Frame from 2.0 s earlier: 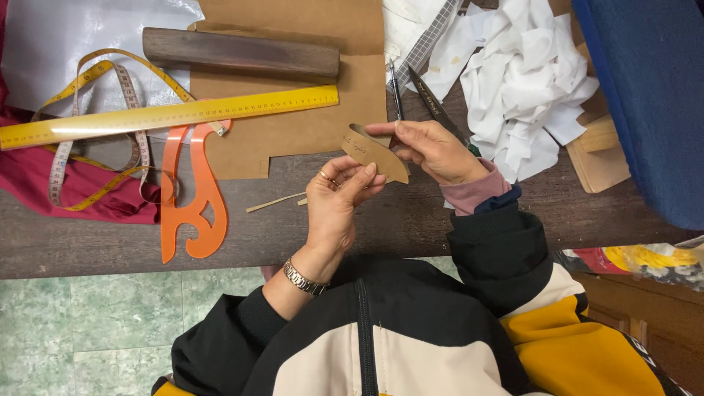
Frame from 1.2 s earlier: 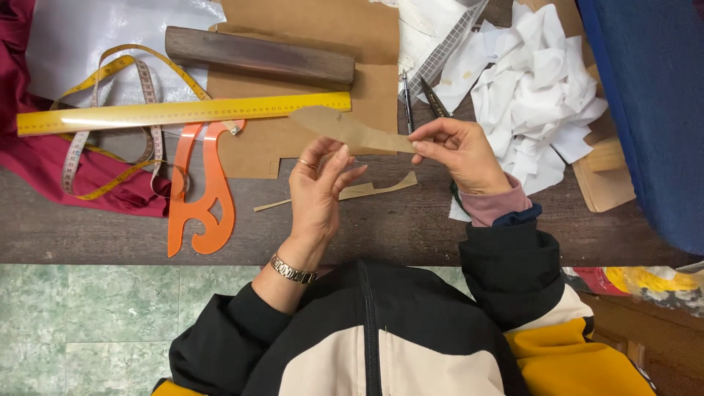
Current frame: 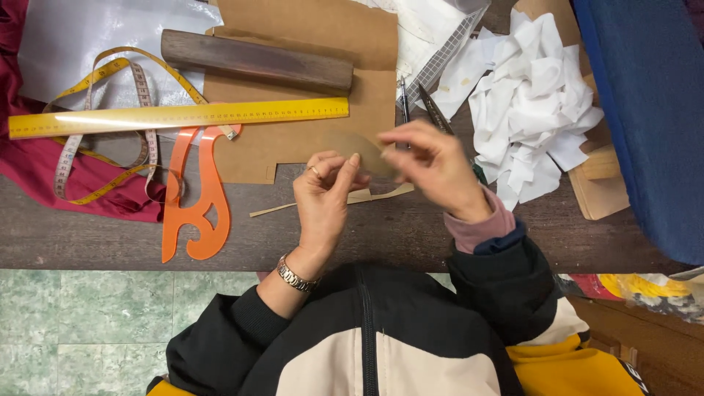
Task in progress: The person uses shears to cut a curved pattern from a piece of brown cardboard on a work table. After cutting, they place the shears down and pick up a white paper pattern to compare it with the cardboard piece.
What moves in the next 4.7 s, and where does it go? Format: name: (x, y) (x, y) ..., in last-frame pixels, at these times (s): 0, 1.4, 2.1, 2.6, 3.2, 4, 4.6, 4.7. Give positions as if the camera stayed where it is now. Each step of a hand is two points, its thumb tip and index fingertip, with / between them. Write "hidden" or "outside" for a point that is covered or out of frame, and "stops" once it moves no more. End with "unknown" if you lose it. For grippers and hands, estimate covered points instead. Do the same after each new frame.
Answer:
curved brown cardboard pattern: (363, 153) (367, 171) (372, 163) (377, 164) (376, 169) (369, 153) (380, 148) (371, 136)
left hand: (356, 160)/(359, 162) (349, 159)/(330, 148) (337, 154)/(355, 143) (322, 143)/(358, 141) (334, 153)/(352, 145) (360, 170)/(346, 138) (377, 161)/(385, 151) (372, 146)/(365, 157)
right hand: (390, 149)/(385, 139) (390, 174)/(381, 176) (398, 166)/(384, 165) (403, 167)/(389, 138) (400, 172)/(389, 144) (414, 159)/(402, 142) (402, 140)/(391, 144) (424, 103)/(411, 108)

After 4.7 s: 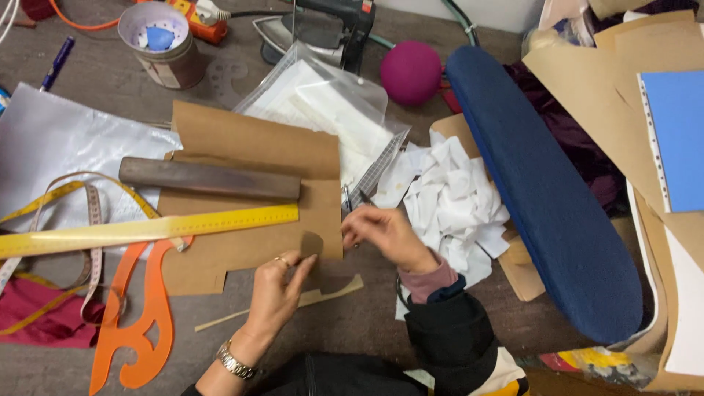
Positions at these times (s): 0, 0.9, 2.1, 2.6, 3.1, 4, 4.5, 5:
curved brown cardboard pattern: (311, 251) (298, 211) (304, 227) (226, 226) (271, 273) (285, 256) stops
curved white paper pattern: (336, 113) (336, 113) (365, 83) (305, 267) (293, 280) (284, 253) stops
left hand: (312, 260)/(307, 270) (298, 209)/(288, 230) (302, 221)/(303, 234) (234, 247)/(232, 252) (264, 286)/(265, 264) (289, 270)/(296, 249) stops
right hand: (353, 224)/(344, 227) (370, 102)/(366, 105) (379, 87)/(381, 88) (345, 259)/(339, 248) (308, 268)/(302, 261) (330, 260)/(333, 259) (327, 271)/(320, 257) (329, 269)/(324, 254)

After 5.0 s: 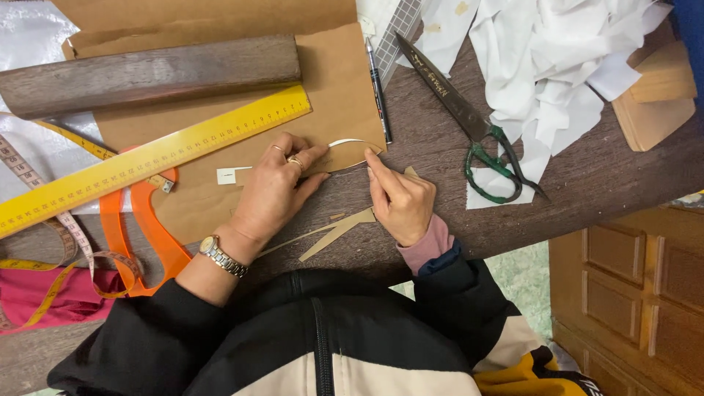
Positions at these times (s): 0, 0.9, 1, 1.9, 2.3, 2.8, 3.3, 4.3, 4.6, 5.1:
curved white paper pattern: (308, 161) (308, 160) (307, 160) (307, 159) (306, 160) (305, 160) (301, 161) (295, 167) (295, 166) (298, 161)
left hand: (323, 178)/(328, 149) (324, 176)/(329, 149) (324, 176)/(329, 149) (323, 177)/(328, 149) (323, 178)/(328, 151) (314, 182)/(321, 163) (299, 176)/(305, 171) (298, 210)/(303, 181) (300, 212)/(303, 179) (310, 204)/(318, 171)

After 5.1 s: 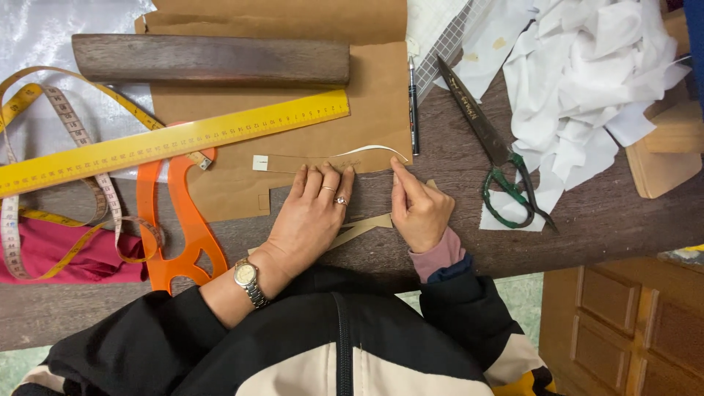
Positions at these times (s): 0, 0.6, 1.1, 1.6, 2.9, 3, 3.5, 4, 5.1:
curved brown cardboard pattern: (339, 163) (338, 162) (339, 162) (338, 162) (342, 165) (342, 167) (340, 166) (335, 131) (324, 130)
left hand: (336, 201)/(348, 171) (337, 200)/(349, 171) (339, 198)/(355, 169) (341, 197)/(355, 169) (333, 182)/(334, 161) (331, 182)/(334, 163) (331, 181)/(331, 160) (317, 150)/(320, 126) (354, 241)/(354, 210)
right hand: (402, 179)/(394, 164) (402, 178)/(394, 164) (402, 178)/(394, 164) (402, 178)/(393, 163) (451, 165)/(443, 154) (448, 168)/(439, 159) (427, 175)/(417, 166) (426, 176)/(415, 167) (445, 186)/(436, 179)

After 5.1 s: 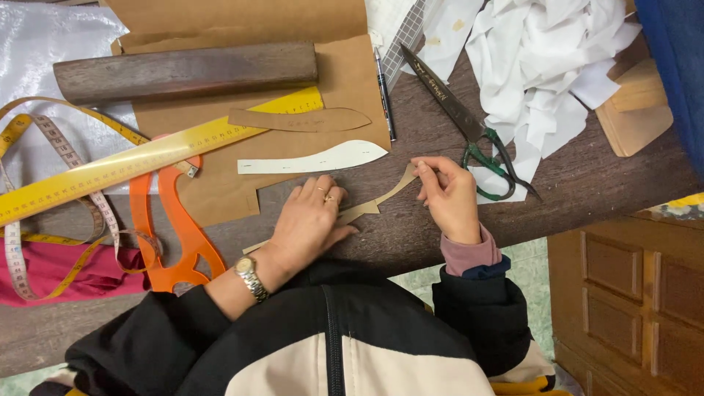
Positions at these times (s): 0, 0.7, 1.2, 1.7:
curved white paper pattern: (313, 163) (307, 167) (320, 158) outside
left hand: (344, 230)/(340, 200) (337, 213)/(335, 210) (347, 221)/(341, 214) (338, 224)/(339, 213)
right hand: (423, 166)/(414, 160) (363, 169)/(362, 143) (371, 176)/(373, 159) outside

